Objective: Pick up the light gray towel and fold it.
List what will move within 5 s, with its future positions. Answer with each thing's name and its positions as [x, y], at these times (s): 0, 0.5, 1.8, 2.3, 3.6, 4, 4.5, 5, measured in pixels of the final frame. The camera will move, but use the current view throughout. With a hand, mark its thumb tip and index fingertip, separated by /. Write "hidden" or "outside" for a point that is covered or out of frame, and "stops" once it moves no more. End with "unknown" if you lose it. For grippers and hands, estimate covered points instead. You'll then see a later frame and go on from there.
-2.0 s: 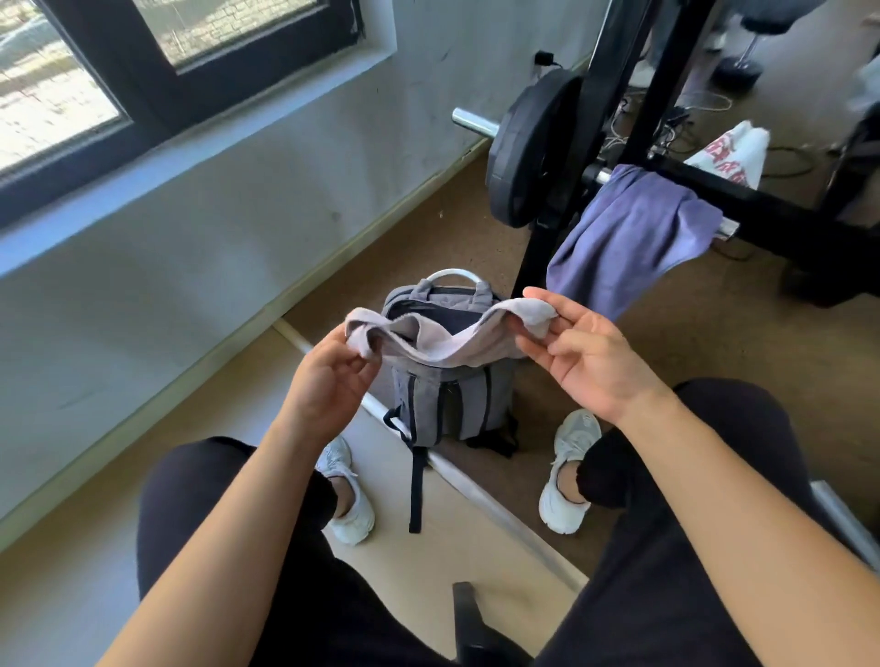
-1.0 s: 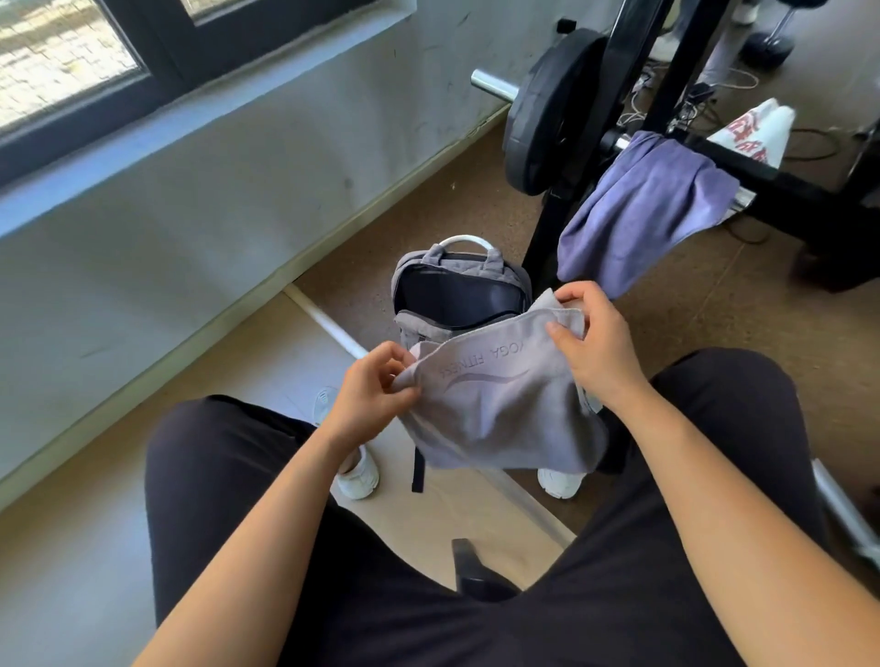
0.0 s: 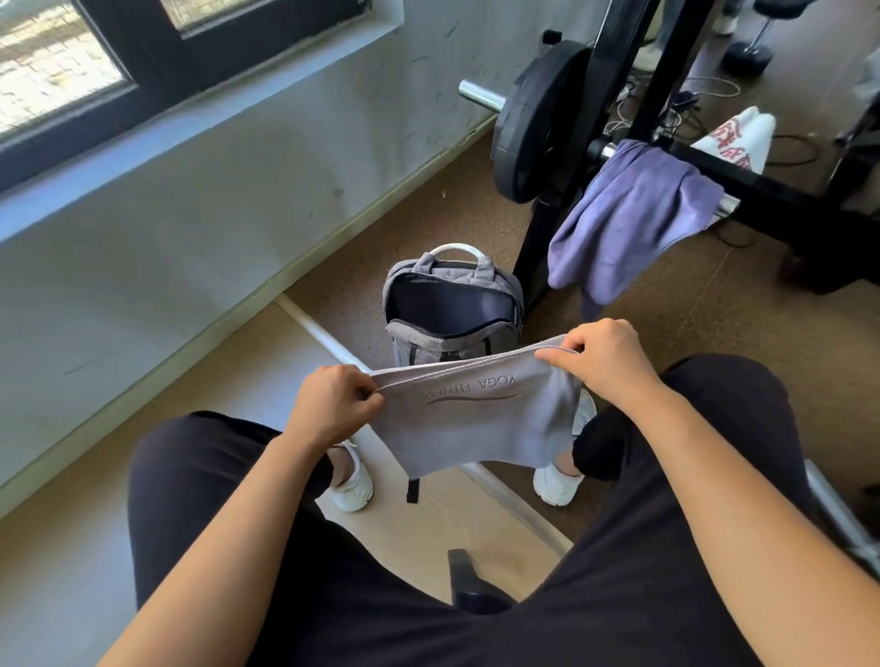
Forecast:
light gray towel: [474, 410] [445, 364] [454, 384] [448, 399] [454, 431] [462, 417] [459, 398] [480, 379]
left hand: [372, 399]/[371, 409] [331, 329]/[340, 341] [357, 349]/[345, 370] [416, 370]/[413, 393] [404, 421]/[424, 412] [391, 386]/[414, 384] [378, 376]/[404, 367] [463, 394]/[474, 394]
right hand: [539, 351]/[570, 369] [537, 352]/[538, 339] [548, 332]/[560, 354] [487, 354]/[513, 379] [491, 404]/[485, 399] [503, 381]/[504, 376] [485, 383]/[494, 376] [524, 315]/[502, 296]

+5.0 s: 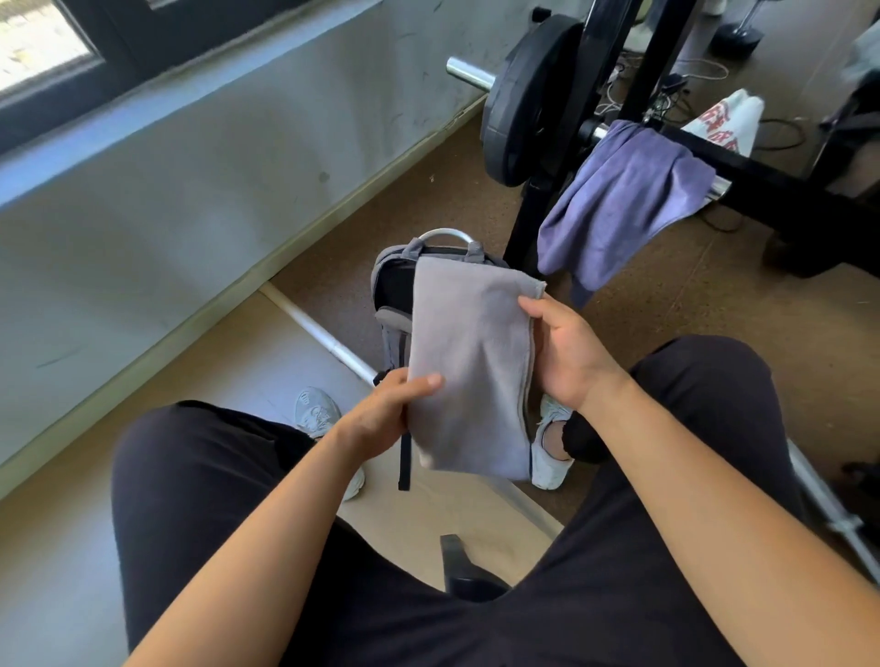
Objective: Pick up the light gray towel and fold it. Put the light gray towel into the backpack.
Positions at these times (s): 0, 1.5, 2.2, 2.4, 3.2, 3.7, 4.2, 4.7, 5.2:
light gray towel: [472, 366] [442, 358] [445, 344] [447, 343] [450, 374] [459, 398] [467, 305] [435, 246] [437, 330]
left hand: [455, 381]/[466, 381] [419, 355]/[406, 327] [416, 367]/[412, 326] [405, 365]/[411, 326] [434, 387]/[416, 364] [433, 416]/[442, 386] [443, 293]/[431, 292] [412, 323]/[409, 259] [415, 340]/[414, 264]
right hand: [516, 300]/[494, 281] [479, 333]/[476, 312] [481, 353]/[493, 298] [487, 347]/[477, 306] [477, 376]/[490, 350] [473, 416]/[451, 373] [488, 326]/[476, 292] [446, 270]/[454, 245] [463, 337]/[458, 319]

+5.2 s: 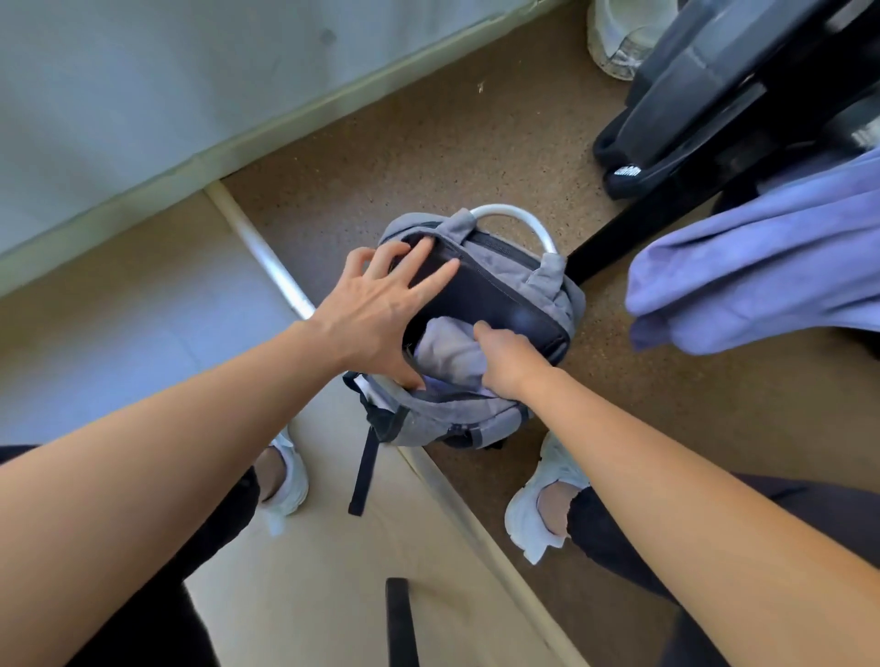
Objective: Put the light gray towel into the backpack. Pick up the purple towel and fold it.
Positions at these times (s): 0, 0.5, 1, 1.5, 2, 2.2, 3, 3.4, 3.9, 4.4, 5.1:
light gray towel: [451, 352] [448, 346] [466, 338] stops
purple towel: [763, 261] [763, 261] [763, 261] [763, 261] [786, 254] [786, 253] [785, 250] [872, 237] outside [692, 361] [488, 471]
left hand: [422, 390]/[448, 260] [427, 389]/[455, 265] [495, 322]/[489, 289] [747, 311]/[753, 293] outside outside/[866, 190] outside/[876, 169] outside outside [856, 317]/[847, 318] [573, 497]/[585, 507]
right hand: [486, 374]/[486, 343] [475, 362]/[473, 319] [583, 340]/[572, 324] outside outside outside outside outside outside [848, 338]/[852, 359] [610, 546]/[643, 599]

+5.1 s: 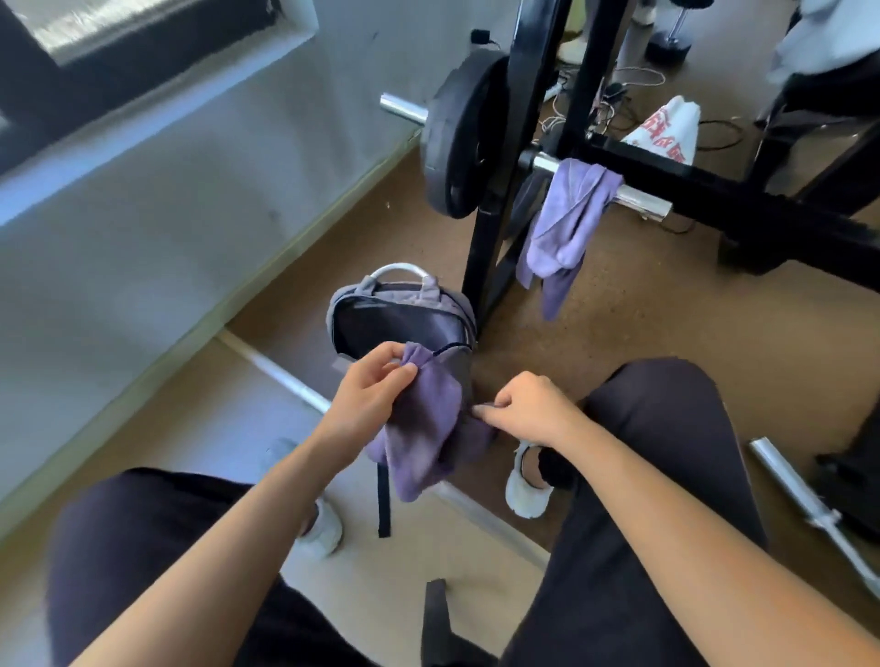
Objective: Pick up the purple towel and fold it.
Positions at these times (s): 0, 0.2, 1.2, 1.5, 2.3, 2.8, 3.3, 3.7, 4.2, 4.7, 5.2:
purple towel: [426, 419] [408, 490] [396, 438] [417, 414] [446, 421] [420, 474] [408, 490] [421, 493] [402, 490] [431, 492] [430, 460]
left hand: [414, 370]/[421, 372] [412, 444]/[408, 452] [323, 437]/[312, 439] [336, 455]/[321, 461] [343, 453]/[340, 473] [390, 442]/[398, 443] [394, 432]/[387, 425] [396, 434]/[386, 421] [398, 437]/[384, 430] [411, 447]/[407, 435] [421, 454]/[426, 432]
right hand: [475, 410]/[500, 429] [431, 423]/[420, 372] [489, 375]/[472, 367] [508, 332]/[497, 334] [554, 330]/[551, 344] [446, 432]/[426, 400] [407, 446]/[393, 425] [413, 432]/[411, 422] [399, 455]/[396, 436] [432, 417]/[420, 404] [444, 424]/[421, 406]

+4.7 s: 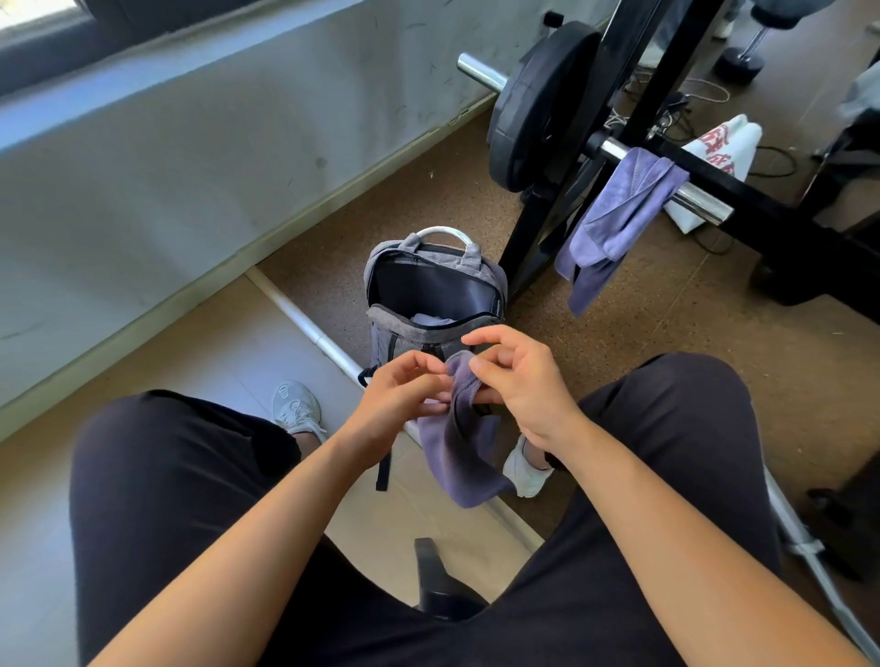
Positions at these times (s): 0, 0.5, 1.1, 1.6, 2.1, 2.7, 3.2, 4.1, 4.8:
purple towel: [461, 433] [463, 405] [458, 399] [479, 396] [486, 371] [498, 387] [479, 372] [481, 372] [434, 418]
left hand: [452, 386]/[448, 377] [456, 398]/[465, 378] [425, 387]/[437, 365] [448, 364]/[446, 352] [480, 377]/[468, 373] [461, 384]/[443, 398] [442, 374]/[430, 384] [395, 373]/[398, 356] [340, 340]/[335, 351]
right hand: [473, 364]/[467, 349] [484, 372]/[467, 351] [490, 343]/[487, 339] [493, 346]/[490, 341] [504, 332]/[509, 332] [536, 318]/[537, 314] [551, 328]/[540, 311] [589, 317]/[585, 317] [545, 355]/[546, 353]

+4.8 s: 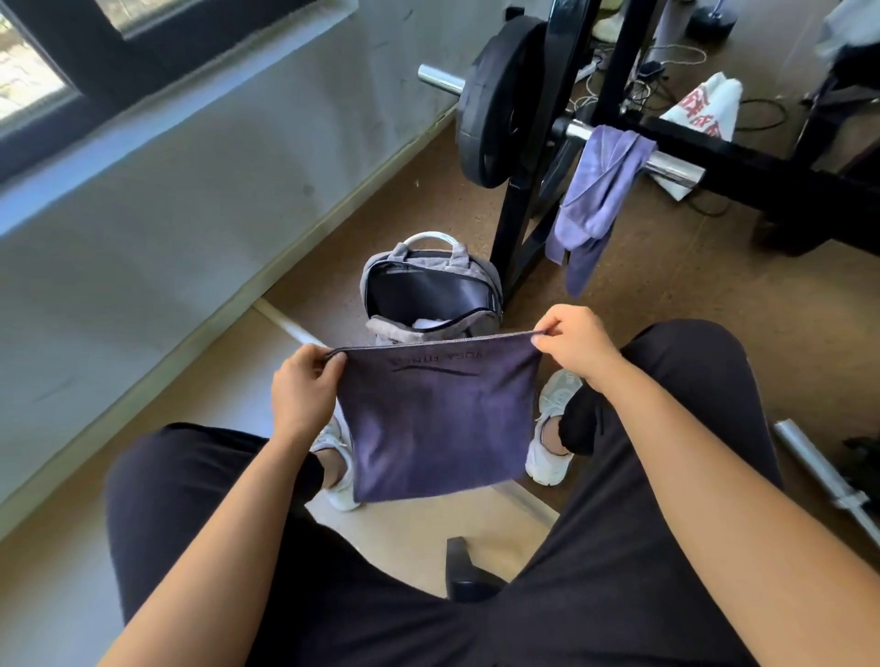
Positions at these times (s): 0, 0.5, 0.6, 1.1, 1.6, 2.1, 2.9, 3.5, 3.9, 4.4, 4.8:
purple towel: [437, 415] [442, 369] [447, 379] [451, 420] [449, 419] [467, 376] [429, 380] [414, 369] [453, 378] [436, 379] [436, 396]
left hand: [338, 353]/[335, 364] [351, 359]/[348, 377] [364, 362]/[361, 378] [446, 384]/[445, 389] [438, 375]/[450, 379] [459, 456]/[439, 351] [384, 332]/[402, 347] [317, 324]/[360, 326] [417, 363]/[430, 364] [401, 360]/[377, 329] [406, 396]/[410, 374]
right hand: [538, 340]/[538, 338] [528, 330]/[536, 332] [518, 328]/[526, 331] [449, 374]/[451, 369] [448, 383]/[451, 370] [481, 348]/[482, 334] [470, 356]/[458, 343] [459, 342]/[455, 353] [484, 315]/[477, 319] [476, 356]/[480, 300] [466, 384]/[460, 367]

